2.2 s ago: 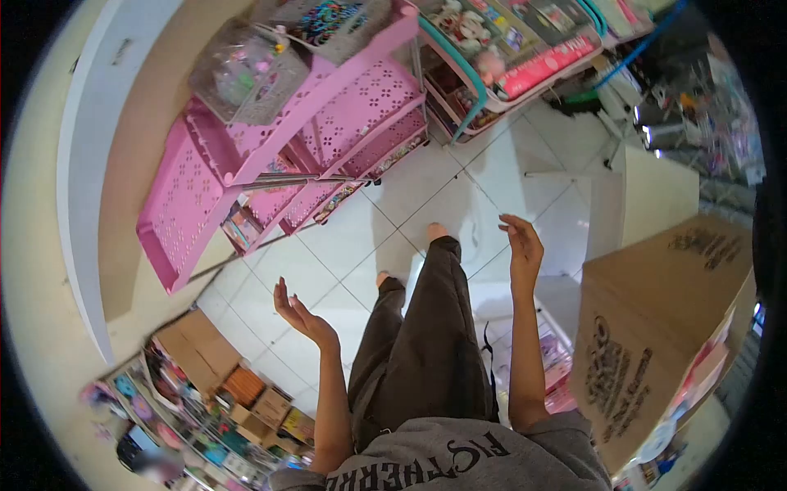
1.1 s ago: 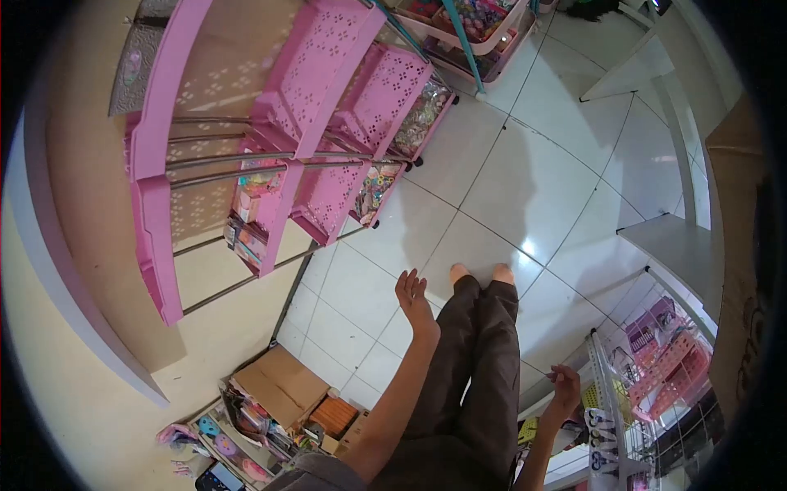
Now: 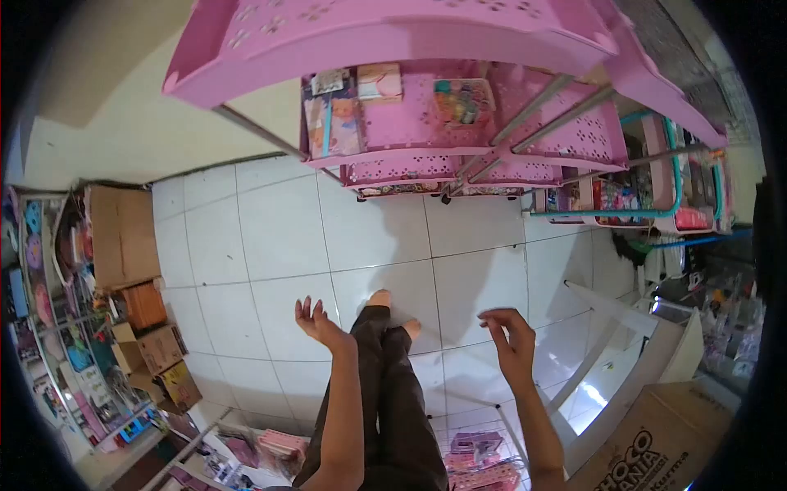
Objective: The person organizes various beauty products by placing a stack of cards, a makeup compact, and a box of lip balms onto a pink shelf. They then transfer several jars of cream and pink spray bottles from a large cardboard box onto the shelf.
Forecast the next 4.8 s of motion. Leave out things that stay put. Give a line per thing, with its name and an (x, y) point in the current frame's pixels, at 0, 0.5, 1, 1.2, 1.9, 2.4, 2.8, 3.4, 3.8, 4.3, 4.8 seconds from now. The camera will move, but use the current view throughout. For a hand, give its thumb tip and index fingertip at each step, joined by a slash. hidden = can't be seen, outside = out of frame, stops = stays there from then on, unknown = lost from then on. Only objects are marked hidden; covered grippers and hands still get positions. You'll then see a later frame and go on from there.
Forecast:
stack of carded plastic packets: (333, 120) (333, 120) (333, 120) (337, 106) (325, 111) (334, 111) (312, 95) (316, 97) (314, 98) (326, 124) (326, 124)
left hand: (320, 304)/(298, 300) (271, 302)/(259, 296) (282, 155)/(287, 138) (291, 148)/(293, 124) (289, 136)/(287, 96) (294, 135)/(311, 101) (299, 132)/(292, 92) (311, 102)/(297, 73) (305, 101)/(291, 76) (302, 113)/(295, 92) (229, 222)/(223, 204)
right hand: (494, 319)/(491, 314) (347, 162)/(350, 142) (329, 122)/(340, 102) (330, 119)/(356, 107) (349, 139)/(359, 110) (353, 143)/(370, 102) (336, 120)/(342, 91) (343, 103)/(349, 85) (349, 89)/(363, 59) (368, 90)/(369, 65) (435, 117)/(442, 104)

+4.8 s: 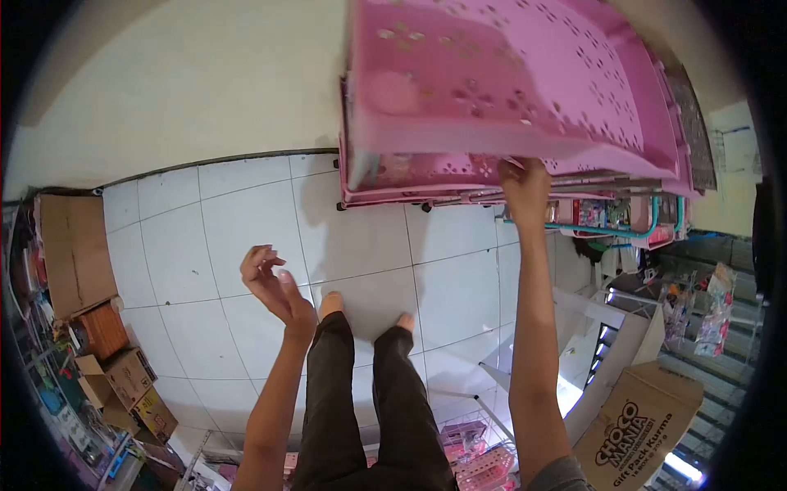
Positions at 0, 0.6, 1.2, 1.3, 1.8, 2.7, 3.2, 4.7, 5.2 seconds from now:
peach makeup compact box: hidden (414, 119) (460, 141) (480, 160) (506, 236) (494, 237) (486, 231) (512, 240) (456, 257)
left hand: (276, 271)/(260, 247) (373, 292)/(349, 285) (437, 237)/(437, 215) (442, 228)/(454, 199) (473, 259)/(500, 225) (483, 264)/(484, 231) (469, 255)/(474, 225) (517, 272)/(502, 257) (488, 264)/(483, 247)
right hand: (502, 160)/(506, 147) (437, 123)/(437, 88) (486, 163)/(499, 107) (509, 190)/(531, 129) (542, 276)/(596, 212) (517, 292)/(542, 224) (477, 341)/(487, 283) (568, 313)/(555, 245) (568, 298)/(553, 235)

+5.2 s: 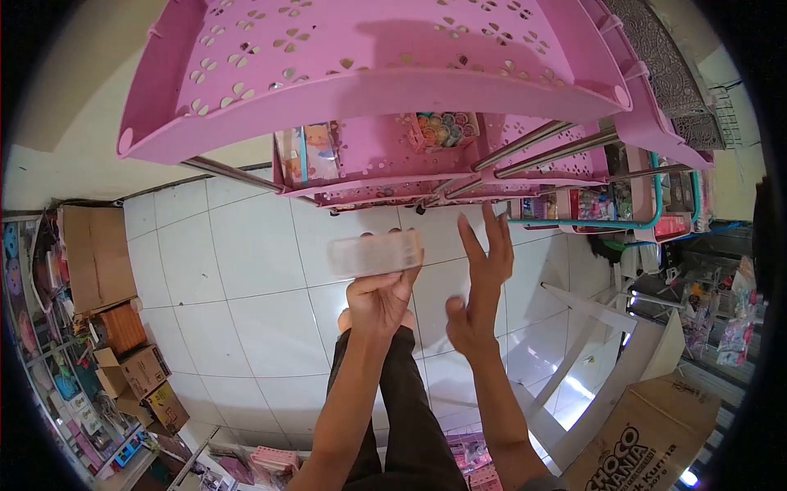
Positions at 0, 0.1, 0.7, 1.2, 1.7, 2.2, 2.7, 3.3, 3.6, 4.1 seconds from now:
peach makeup compact box: (375, 253) (359, 267) (381, 269) (382, 293) (359, 265) (368, 238) (366, 108) hidden hidden hidden
pink box of lip balms: (443, 130) (443, 130) (443, 130) (443, 130) (443, 130) (443, 130) (443, 130) (441, 124) (441, 124) (424, 120)
left hand: (388, 258)/(384, 240) (364, 253)/(367, 243) (399, 292)/(402, 241) (362, 300)/(368, 270) (367, 296)/(388, 246) (361, 265)/(357, 223) (353, 257)/(328, 232) (359, 291)/(341, 269) (351, 225)/(348, 200) (371, 112)/(375, 98)
right hand: (455, 300)/(455, 221) (397, 341)/(396, 267) (387, 299)/(415, 239) (406, 320)/(422, 273) (406, 310)/(426, 261) (395, 257)/(383, 210) (377, 94)/(386, 82) (397, 89)/(407, 60) (455, 127)/(441, 88) (436, 91)/(433, 74)

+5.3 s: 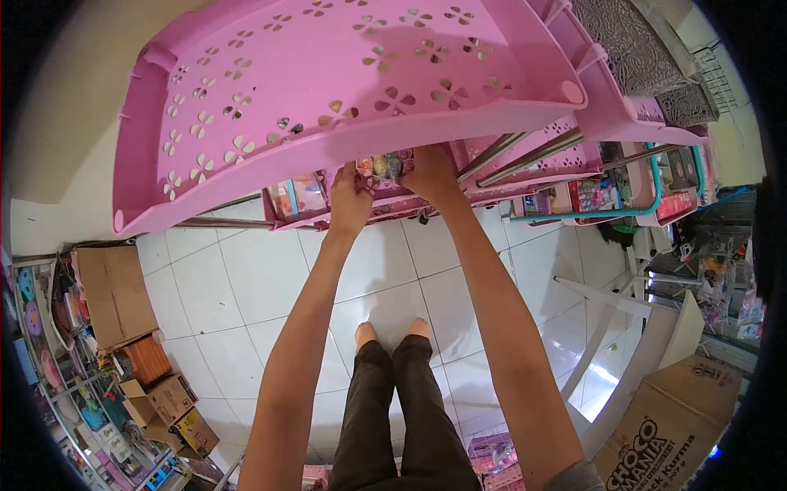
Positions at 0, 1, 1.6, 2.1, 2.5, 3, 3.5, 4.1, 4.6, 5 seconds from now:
pink box of lip balms: (385, 168) (416, 326) (407, 327) (421, 322) (429, 325) (428, 326) (437, 326) (423, 306) (391, 266) (376, 290)
teal lip balm tube: hidden (383, 334) (375, 339) (401, 333) (431, 350) (410, 356) (353, 326) (359, 296) (314, 258) (300, 299)
left hand: (359, 189)/(357, 156) (338, 327)/(383, 261) (334, 342)/(353, 283) (320, 322)/(364, 273) (321, 323)/(368, 272) (323, 324)/(367, 273) (337, 316)/(400, 288) (311, 312)/(376, 280) (282, 295)/(347, 251) (298, 304)/(354, 269)
right hand: (406, 179)/(411, 131) (421, 366)/(427, 300) (382, 358)/(392, 329) (434, 360)/(440, 325) (452, 384)/(473, 344) (442, 396)/(456, 373) (400, 341)/(350, 306) (425, 319)/(344, 307) (459, 303)/(403, 276) (488, 359)/(437, 339)

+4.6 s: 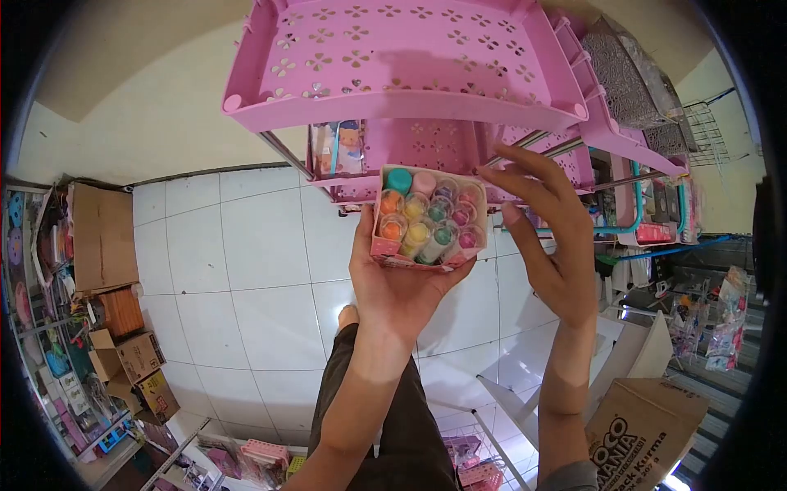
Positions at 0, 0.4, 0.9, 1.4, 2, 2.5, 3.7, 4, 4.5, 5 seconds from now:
pink box of lip balms: (429, 218) (414, 241) (417, 253) (400, 248) (404, 218) (413, 135) (387, 139) (390, 142) (388, 136) hidden
teal lip balm tube: (398, 182) (377, 213) (385, 228) (369, 224) (384, 200) hidden hidden hidden hidden hidden
left hand: (363, 207)/(419, 185) (371, 219)/(426, 196) (353, 234)/(400, 199) (345, 236)/(399, 211) (354, 209)/(397, 194) (380, 158)/(378, 126) (398, 158)/(389, 150) (413, 150)/(386, 138) (402, 141)/(406, 137) (408, 133)/(407, 120)
right hand: (513, 213)/(491, 179) (526, 261)/(505, 226) (526, 263)/(474, 252) (489, 265)/(463, 234) (413, 256)/(427, 191) (425, 152)/(442, 112) (416, 108)/(416, 97) (403, 92)/(395, 84) (457, 92)/(445, 82) (441, 93)/(449, 82)

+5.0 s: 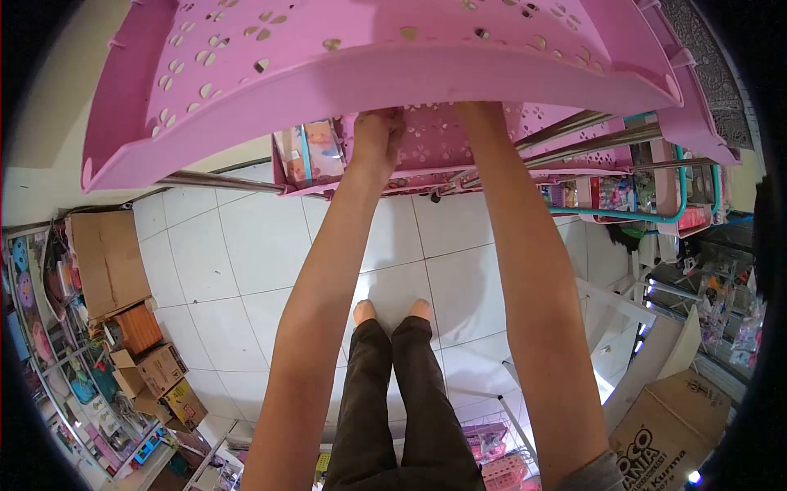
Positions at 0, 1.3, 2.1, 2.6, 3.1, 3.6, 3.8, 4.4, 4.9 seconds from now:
small green clip: hidden hidden hidden hidden hidden hidden hidden (395, 173) (614, 324)
left hand: (398, 115)/(395, 97) (430, 371)/(445, 357) (440, 435)/(447, 429) (340, 378)/(343, 371) (356, 307)/(361, 298) (355, 225)/(362, 195) (356, 226)/(361, 194) (355, 223)/(360, 192) (556, 335)/(563, 302)
right hand: (437, 57)/(445, 43) (523, 370)/(528, 346) (520, 451)/(513, 448) (480, 388)/(473, 387) (448, 293)/(444, 292) (396, 175)/(401, 167) (396, 182)/(399, 173) (394, 182)/(394, 175) (600, 330)/(608, 317)

